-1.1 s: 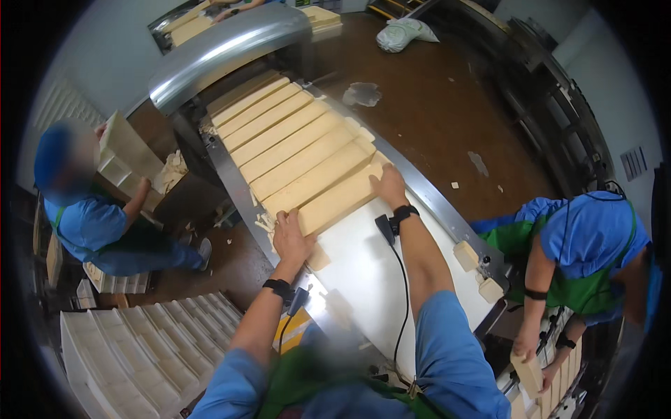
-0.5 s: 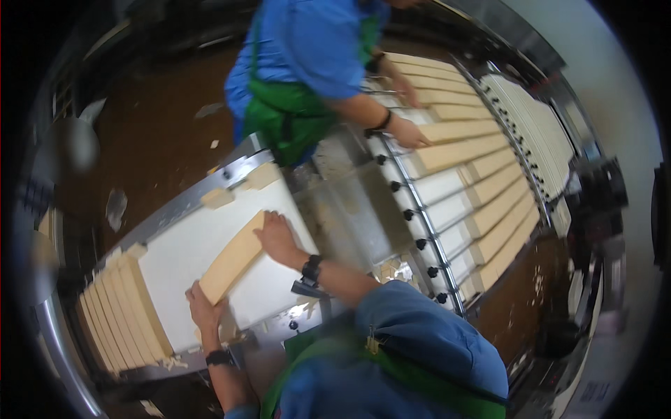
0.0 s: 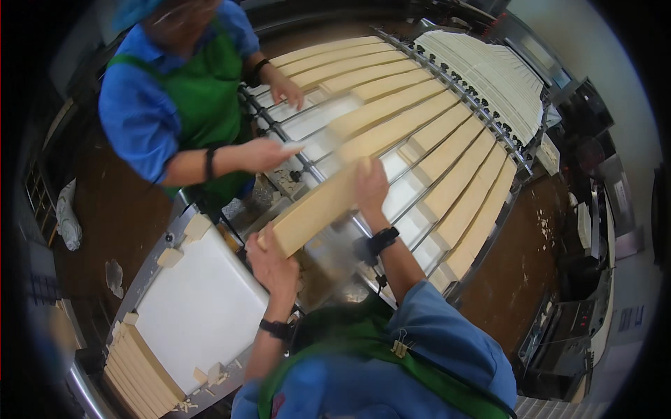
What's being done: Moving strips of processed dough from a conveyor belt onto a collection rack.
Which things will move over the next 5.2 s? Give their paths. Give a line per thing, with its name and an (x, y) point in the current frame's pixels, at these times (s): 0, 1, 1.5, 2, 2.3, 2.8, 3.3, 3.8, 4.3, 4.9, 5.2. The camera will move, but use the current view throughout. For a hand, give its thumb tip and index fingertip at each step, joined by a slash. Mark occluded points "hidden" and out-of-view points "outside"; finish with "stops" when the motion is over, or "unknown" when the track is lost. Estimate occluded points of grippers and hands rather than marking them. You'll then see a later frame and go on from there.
long dough strip: (318, 207) (374, 174) (378, 168) stops
square dough offcut: hidden hidden (327, 201) (271, 277) (243, 317) (254, 310) (259, 307) (259, 307) (259, 307) (265, 303) hidden
small dough scrap: hidden hidden hidden hidden hidden hidden (197, 385) (197, 385) (197, 385) (197, 385) (209, 364)
left hand: (285, 251)/(270, 223) (354, 192)/(335, 169) (324, 208)/(316, 186) (276, 317)/(270, 303) (277, 334)/(272, 315) (266, 340)/(258, 318) (270, 341)/(244, 321) (267, 352)/(246, 343) (259, 349)/(249, 340) (264, 320)/(245, 309) (207, 363)/(190, 376)
right hand: (358, 164)/(367, 159) (377, 159)/(394, 147) (341, 196)/(348, 172) (343, 263)/(355, 232) (351, 258)/(351, 237) (349, 261)/(347, 246) (357, 265)/(345, 235) (356, 266)/(344, 238) (358, 266)/(345, 239) (363, 261)/(349, 237) (364, 257)/(353, 233)

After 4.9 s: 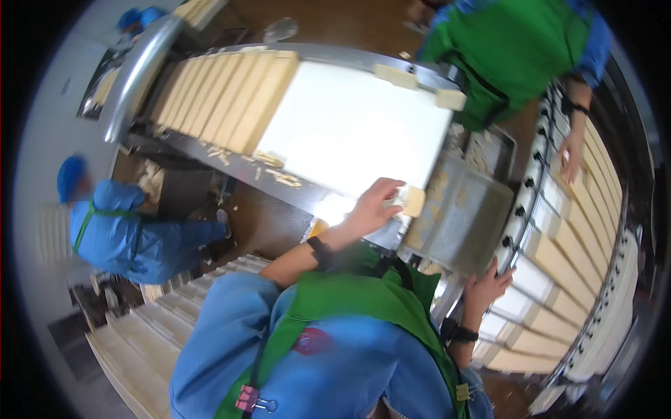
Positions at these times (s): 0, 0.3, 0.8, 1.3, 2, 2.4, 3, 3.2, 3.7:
long dough strip: (265, 102) (265, 102) (265, 102) (265, 102) (276, 107) (324, 112) (428, 175) (508, 239) (537, 284)
small dough scrap: (269, 159) (312, 166) (394, 181) (387, 188) hidden hidden hidden hidden hidden
left hand: (399, 208)/(402, 184) (296, 159)/(268, 145) (395, 200)/(405, 182) (264, 147)/(240, 141) (278, 149)/(252, 142) (306, 154)/(287, 133) (365, 184)/(370, 147) (451, 225)/(476, 199) (521, 278)/(535, 256)
right hand: (479, 277)/(498, 257) (480, 275)/(501, 257) (482, 276)/(503, 257) (359, 137)/(358, 110) (296, 75)/(307, 64) (358, 86)/(377, 78) (462, 174)/(481, 178) (538, 250)/(546, 257) (545, 284)/(552, 294)

